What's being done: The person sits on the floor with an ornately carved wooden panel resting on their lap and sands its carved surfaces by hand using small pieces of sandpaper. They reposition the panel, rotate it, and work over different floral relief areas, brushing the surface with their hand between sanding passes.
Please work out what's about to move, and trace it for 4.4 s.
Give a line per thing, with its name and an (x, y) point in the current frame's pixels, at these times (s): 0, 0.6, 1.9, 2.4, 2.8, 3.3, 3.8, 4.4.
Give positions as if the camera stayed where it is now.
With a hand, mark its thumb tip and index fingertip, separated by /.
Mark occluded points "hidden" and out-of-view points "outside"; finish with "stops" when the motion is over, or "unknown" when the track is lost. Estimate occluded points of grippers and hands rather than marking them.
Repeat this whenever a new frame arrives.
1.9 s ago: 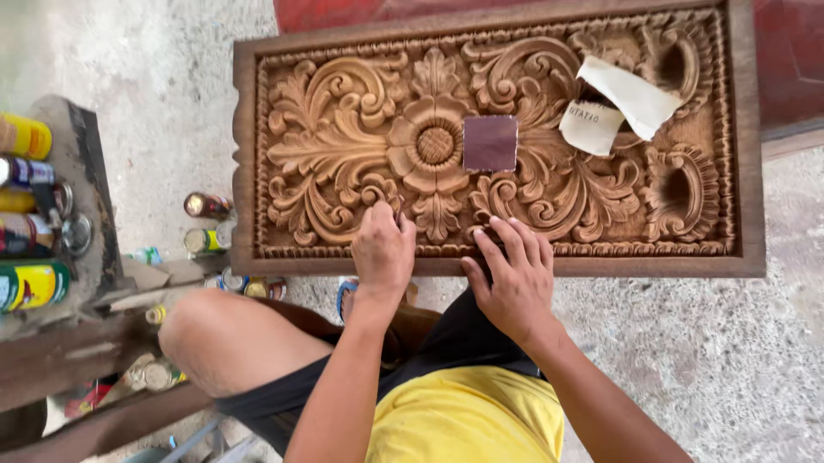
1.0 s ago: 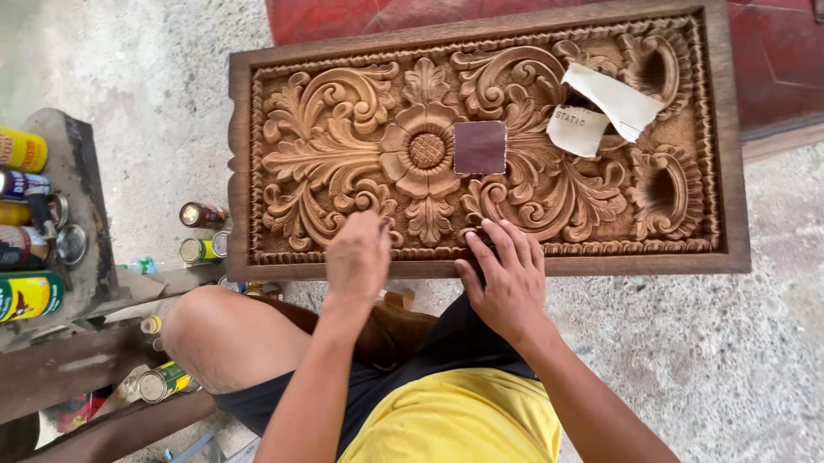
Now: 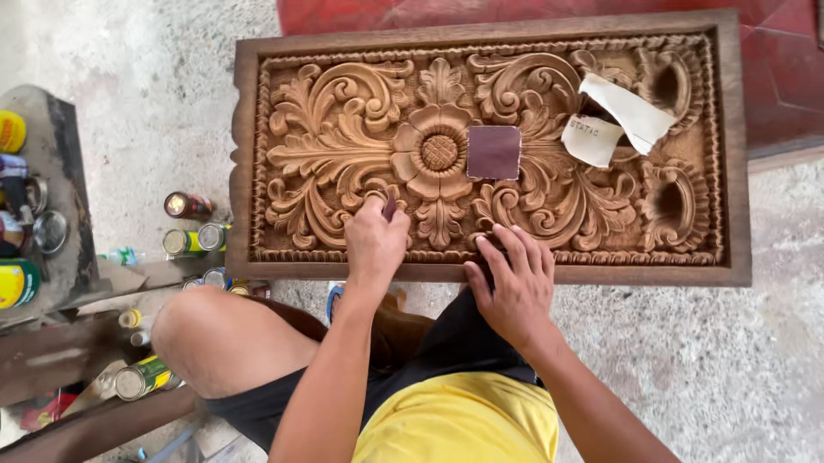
small folded sandpaper piece: (389, 208) (399, 216) (416, 226) (429, 215) (422, 222) (410, 220) (413, 206) (406, 218)
left hand: (401, 210)/(393, 217) (410, 217)/(399, 216) (383, 279)/(333, 228) (384, 279)/(335, 229) (384, 280)/(334, 229) (381, 281)/(333, 232) stops
right hand: (469, 264)/(481, 237) (470, 263)/(481, 237) (432, 232)/(425, 219) (433, 220)/(431, 224) (422, 221)/(426, 215) (419, 223)/(419, 219) (426, 203)/(414, 196) (422, 218)/(409, 204)

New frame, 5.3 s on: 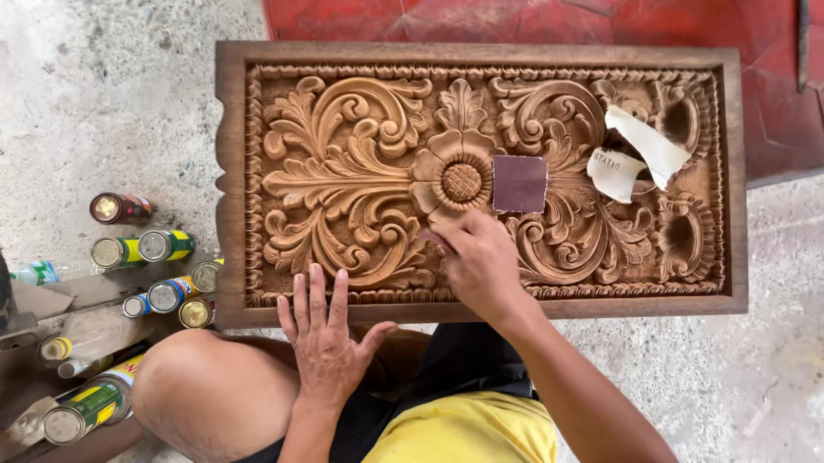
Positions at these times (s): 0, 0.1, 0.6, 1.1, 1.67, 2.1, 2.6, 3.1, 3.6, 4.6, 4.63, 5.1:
small folded sandpaper piece: (431, 238) (416, 240) (444, 251) (437, 243) (428, 248) (437, 241) (431, 235) (439, 213) (428, 294) (432, 363) (433, 362) (395, 352)
left hand: (392, 324)/(340, 273) (392, 324)/(339, 272) (394, 325)/(340, 273) (398, 321)/(343, 269) (398, 319)/(345, 267) (398, 318)/(343, 266) (399, 317)/(343, 265) (399, 314)/(345, 261) (398, 309)/(383, 280) (414, 350)/(414, 336) (415, 351)/(415, 337) (411, 353)/(403, 329)
right hand: (441, 248)/(430, 234) (438, 249)/(429, 236) (434, 253)/(431, 247) (433, 248)/(436, 239) (457, 243)/(434, 227) (451, 234)/(430, 228) (430, 230)/(429, 224) (437, 212)/(441, 217) (429, 302)/(427, 275) (435, 355)/(431, 334) (436, 355)/(431, 338) (424, 381)/(422, 343)

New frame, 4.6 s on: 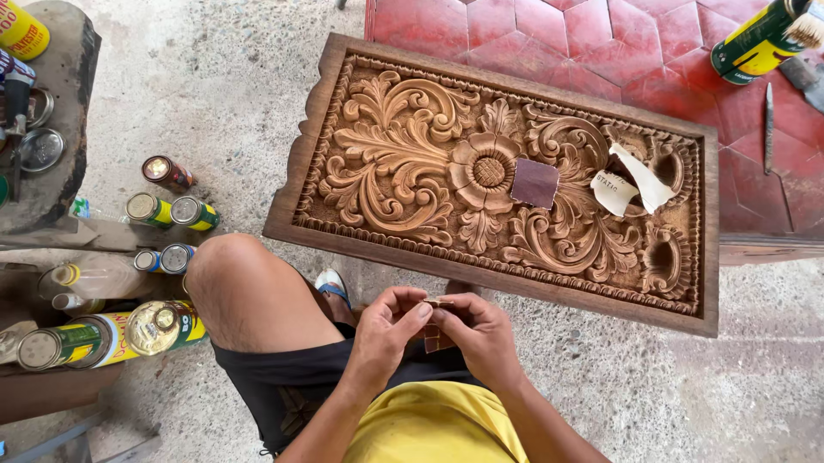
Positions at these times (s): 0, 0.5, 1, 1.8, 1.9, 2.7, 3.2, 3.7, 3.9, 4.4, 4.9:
small folded sandpaper piece: (434, 323) (405, 300) (414, 288) (406, 226) (408, 222) (399, 223) (406, 208) (404, 213) (405, 206) (405, 207) (400, 225)
left hand: (421, 309)/(423, 299) (418, 306)/(414, 288) (420, 288)/(417, 280) (415, 227)/(406, 225) (415, 224)/(406, 222) (411, 223)/(400, 220) (415, 212)/(405, 212) (414, 205)/(405, 209) (416, 203)/(406, 204) (423, 200)/(411, 204) (411, 218)/(402, 222)
right hand: (438, 316)/(437, 303) (427, 327)/(432, 292) (453, 289)/(450, 283) (475, 241)/(493, 216) stops

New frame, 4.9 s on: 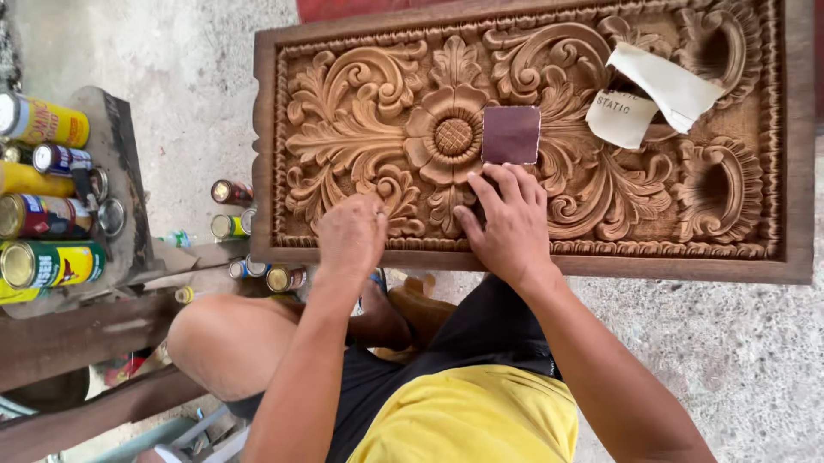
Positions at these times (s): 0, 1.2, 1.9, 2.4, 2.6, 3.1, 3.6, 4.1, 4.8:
carved wooden panel: (520, 139) (520, 139) (520, 139) (520, 139) (520, 139) (520, 139) (520, 139) (520, 139) (491, 128)
small folded sandpaper piece: (380, 213) (399, 187) (389, 198) (381, 198) (385, 193) (373, 190) (383, 175) (390, 185) (287, 242)
left hand: (388, 203)/(383, 208) (401, 191)/(395, 196) (395, 194)/(390, 196) (400, 188)/(392, 189) (399, 182)/(392, 189) (392, 181)/(391, 187) (393, 181)/(386, 183) (396, 182)/(389, 185) (284, 214)/(279, 220)
right hand: (460, 211)/(473, 177) (463, 209)/(477, 176) (462, 210)/(476, 176) (461, 209)/(475, 174) (461, 209)/(476, 173) (460, 207)/(474, 171) (460, 206)/(474, 171) (462, 206)/(476, 170) (546, 233)/(559, 208)

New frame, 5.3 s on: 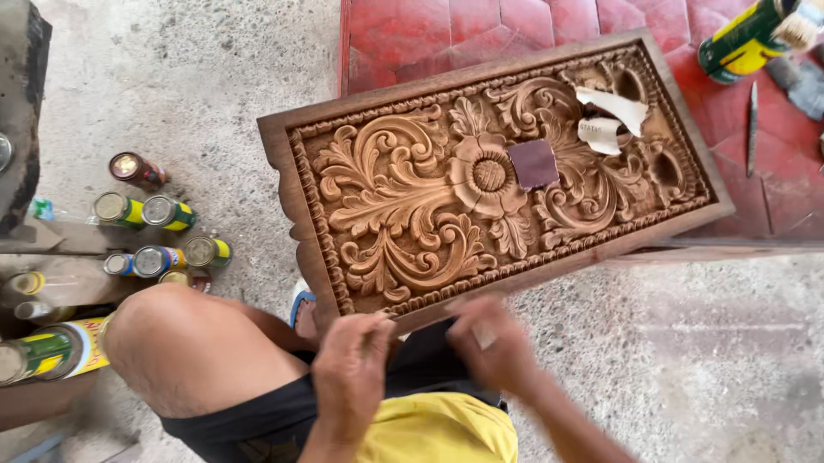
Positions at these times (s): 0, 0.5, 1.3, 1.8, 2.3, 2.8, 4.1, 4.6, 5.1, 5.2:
carved wooden panel: (497, 175) (491, 181) stops
small folded sandpaper piece: (483, 334) (512, 265) (452, 253) (454, 252) (463, 246) (474, 252) (448, 256) (464, 248) (467, 242) (469, 229)
left hand: (388, 324)/(377, 314) (346, 180)/(325, 157) (349, 176)/(315, 149) stops
right hand: (467, 320)/(465, 300) (498, 270)/(492, 267) (477, 249)/(456, 241) (482, 247)/(459, 242) (485, 263)/(463, 245) (479, 244)/(462, 239) (468, 246)/(444, 245) (469, 245)/(451, 242) (471, 243)/(459, 241) (470, 239)/(461, 241)

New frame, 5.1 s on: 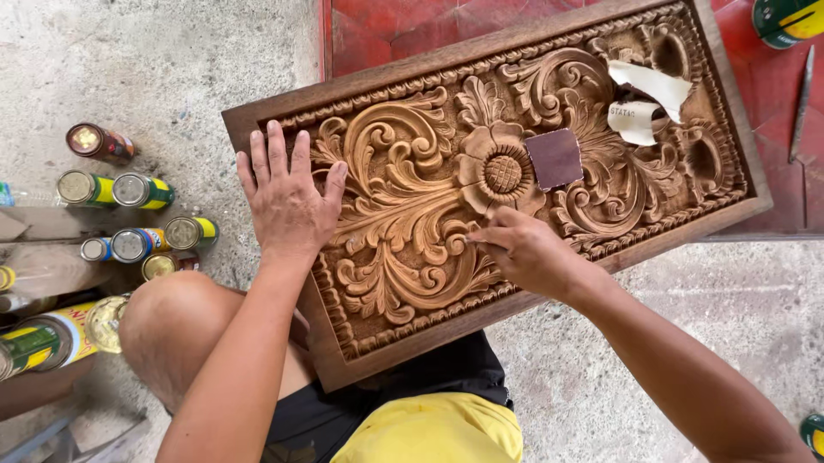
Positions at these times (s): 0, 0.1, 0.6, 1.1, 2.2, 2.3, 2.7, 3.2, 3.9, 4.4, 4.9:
carved wooden panel: (500, 175) (500, 175) (497, 176) (495, 178) (493, 174) (482, 162) (493, 143) (487, 151) (487, 154) (489, 148) (493, 148)
small folded sandpaper piece: (474, 239) (476, 226) (475, 240) (469, 234) (579, 246) (587, 218) (620, 219) (536, 211) (520, 222) (540, 219) (534, 215)
left hand: (340, 166)/(299, 132) (340, 166)/(298, 134) (342, 166)/(301, 131) (342, 162)/(300, 128) (262, 166)/(255, 166) (263, 194)/(258, 196) (331, 333)/(305, 313) (350, 229)/(302, 195) (352, 237)/(313, 201) (347, 231)/(308, 198) (345, 230)/(304, 197)
right hand: (479, 241)/(464, 238) (478, 238)/(467, 239) (486, 247)/(475, 247) (483, 242)/(474, 232) (574, 230)/(584, 218) (586, 198)/(594, 187) (603, 212)/(598, 206) (516, 209)/(523, 217) (513, 220)/(513, 212) (532, 216)/(528, 219) (516, 216)/(522, 229)

